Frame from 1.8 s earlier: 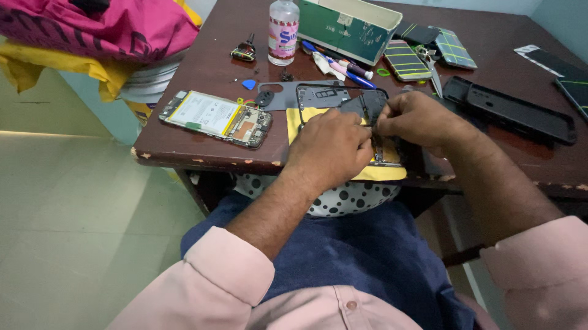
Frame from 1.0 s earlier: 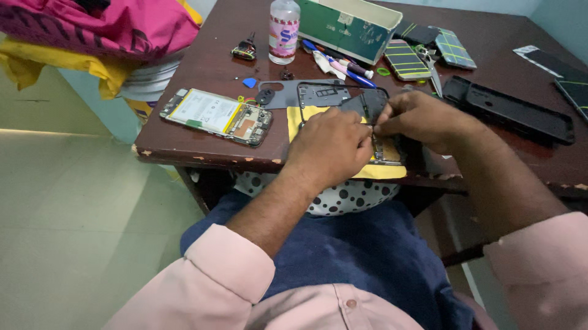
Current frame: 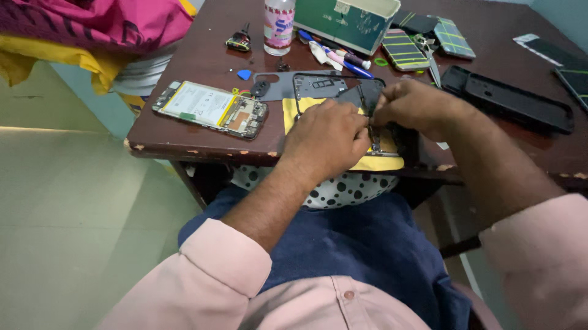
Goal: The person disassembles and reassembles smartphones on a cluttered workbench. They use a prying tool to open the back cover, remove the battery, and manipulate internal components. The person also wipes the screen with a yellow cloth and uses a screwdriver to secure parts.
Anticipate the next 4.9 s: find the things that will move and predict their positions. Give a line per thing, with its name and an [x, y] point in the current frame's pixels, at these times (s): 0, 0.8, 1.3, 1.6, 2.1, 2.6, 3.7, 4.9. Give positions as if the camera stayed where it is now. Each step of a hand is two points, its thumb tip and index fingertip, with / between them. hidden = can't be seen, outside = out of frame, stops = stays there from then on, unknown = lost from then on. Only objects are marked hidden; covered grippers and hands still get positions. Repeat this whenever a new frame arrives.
opened smartphone with yellow-edged battery: [373, 141] [373, 141] [373, 141] [373, 141] [373, 141] [373, 141] [372, 124] [372, 123]
black phone midframe: [340, 93] [340, 93] [340, 93] [346, 100] [351, 95] [366, 100] [359, 131] [361, 129]
left hand: [365, 134]/[360, 129] [362, 135]/[358, 134] [349, 119]/[347, 81] [317, 121]/[298, 77] [321, 124]/[306, 72] [314, 105]/[329, 89] [329, 164]/[324, 113] [329, 167]/[322, 115]
right hand: [374, 121]/[377, 119] [397, 127]/[400, 119] [392, 132]/[389, 127] [394, 129]/[387, 125] [403, 119]/[405, 103] [405, 118]/[403, 107] [405, 158]/[390, 110] [402, 168]/[388, 107]

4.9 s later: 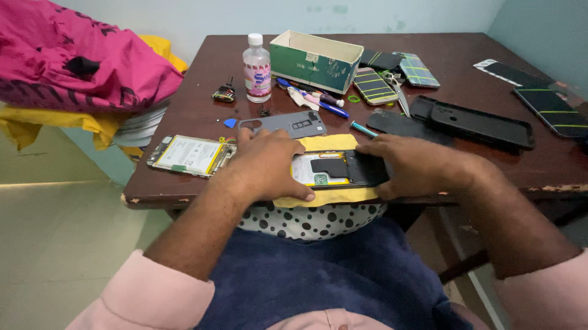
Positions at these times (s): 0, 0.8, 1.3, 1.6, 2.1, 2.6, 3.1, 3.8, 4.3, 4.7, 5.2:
opened smartphone with yellow-edged battery: [329, 170] [328, 169] [329, 144] [349, 139] [348, 140] [347, 139] [335, 141] [330, 141] [339, 122] [352, 125] [358, 124]
black phone midframe: [332, 168] [330, 166] [328, 139] [350, 135] [353, 133] [347, 132] [335, 133] [330, 132] [339, 115] [351, 130] [357, 131]
left hand: [308, 205]/[299, 157] [293, 198]/[304, 152] [305, 147]/[302, 130] [342, 143]/[343, 123] [347, 135]/[347, 126] [339, 138]/[337, 125] [318, 139]/[315, 127] [301, 137]/[297, 122] [330, 126]/[324, 109] [334, 139]/[342, 120] [348, 137]/[345, 111]
right hand: [376, 198]/[358, 143] [378, 195]/[361, 150] [363, 156]/[358, 131] [364, 150]/[355, 136] [372, 143]/[366, 126] [376, 141]/[373, 131] [376, 142]/[372, 133] [379, 147]/[379, 134] [371, 146]/[377, 126] [361, 142]/[361, 122] [370, 147]/[376, 131]

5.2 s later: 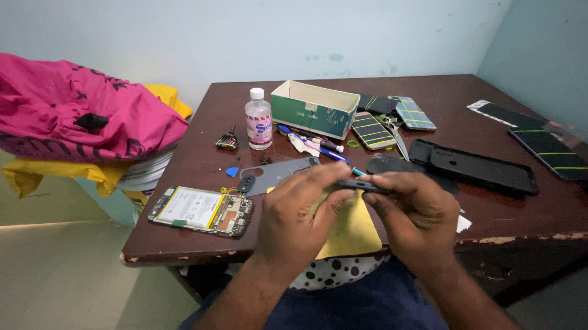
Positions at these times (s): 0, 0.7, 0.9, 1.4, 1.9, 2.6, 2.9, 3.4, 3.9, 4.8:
opened smartphone with yellow-edged battery: [356, 186] [360, 197] [344, 198] [343, 197] [333, 195] [349, 180] [346, 188] [345, 197] [347, 197] [350, 175]
black phone midframe: [356, 184] [360, 195] [345, 189] [343, 187] [333, 184] [354, 157] [348, 171] [345, 186] [347, 186] [350, 172]
left hand: [348, 193]/[344, 168] [347, 203]/[345, 191] [333, 195]/[325, 182] [319, 192]/[314, 181] [298, 187]/[298, 179] [306, 189]/[302, 175] [312, 189]/[302, 160] [326, 191]/[326, 181] [326, 195]/[321, 180] [304, 182]/[290, 168]
right hand: [371, 198]/[376, 183] [360, 204]/[356, 193] [369, 198]/[368, 187] [365, 195]/[364, 185] [366, 193]/[364, 183] [393, 174]/[388, 165] [381, 183]/[381, 173] [371, 192]/[370, 185] [370, 192]/[367, 184] [373, 194]/[379, 182]

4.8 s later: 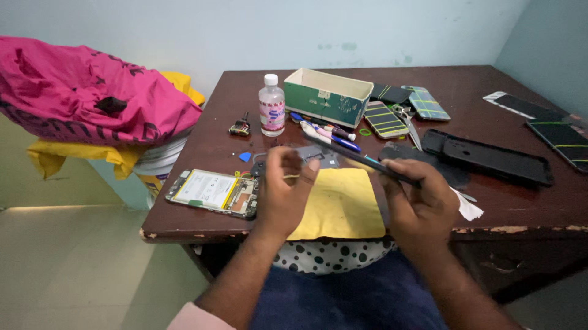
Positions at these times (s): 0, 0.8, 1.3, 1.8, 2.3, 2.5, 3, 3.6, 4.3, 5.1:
opened smartphone with yellow-edged battery: [362, 161] [335, 199] [354, 178] [348, 179] [342, 192] [336, 195] [324, 198] [348, 207] stops
black phone midframe: [362, 159] [337, 194] [357, 177] [351, 178] [345, 190] [337, 193] [323, 197] [352, 205] stops
teal precision screwdriver: [378, 161] [378, 161] [378, 161] [378, 161] [378, 161] [378, 161] [364, 164] [421, 149] [432, 150] [438, 146]
left hand: [317, 166]/[303, 153] [320, 182]/[330, 194] [337, 196]/[324, 157] [346, 206]/[330, 165] [338, 222]/[331, 178] [339, 229]/[332, 188] [346, 217]/[330, 188] [303, 161]/[302, 159] [298, 159]/[298, 160] [340, 164]/[333, 167]
right hand: [386, 178]/[392, 167] [371, 163]/[364, 148] [378, 167]/[379, 151] [394, 148]/[370, 147] [407, 163]/[422, 149] [404, 158]/[403, 146] [374, 169]/[381, 163] [423, 142]/[423, 149] [432, 141]/[431, 144] [417, 146]/[442, 136]

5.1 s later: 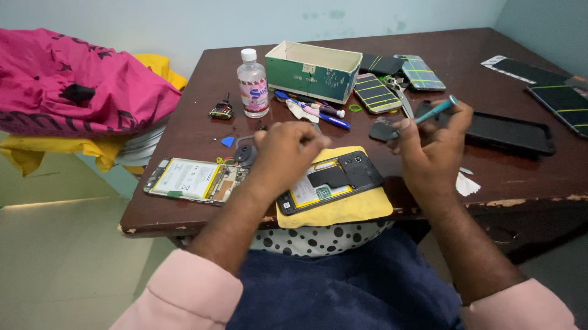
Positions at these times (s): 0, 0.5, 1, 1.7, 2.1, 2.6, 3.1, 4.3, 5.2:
teal precision screwdriver: [424, 117] [389, 129] [374, 133] [364, 141] [359, 142] [353, 140] stops
left hand: [326, 145]/[320, 149] [340, 166]/[336, 163] [339, 169]/[334, 166] [340, 188]/[341, 172] [340, 189]/[341, 173] [281, 148]/[284, 136] [294, 155]/[300, 146] [290, 149]/[292, 143] [297, 142]/[286, 142]
right hand: [407, 120]/[434, 107] [373, 138]/[417, 95] [364, 146]/[396, 102] [356, 150]/[380, 104] [354, 152]/[372, 104] [349, 159]/[363, 108] [343, 148]/[367, 100] [345, 154]/[364, 109] [342, 155]/[365, 105]

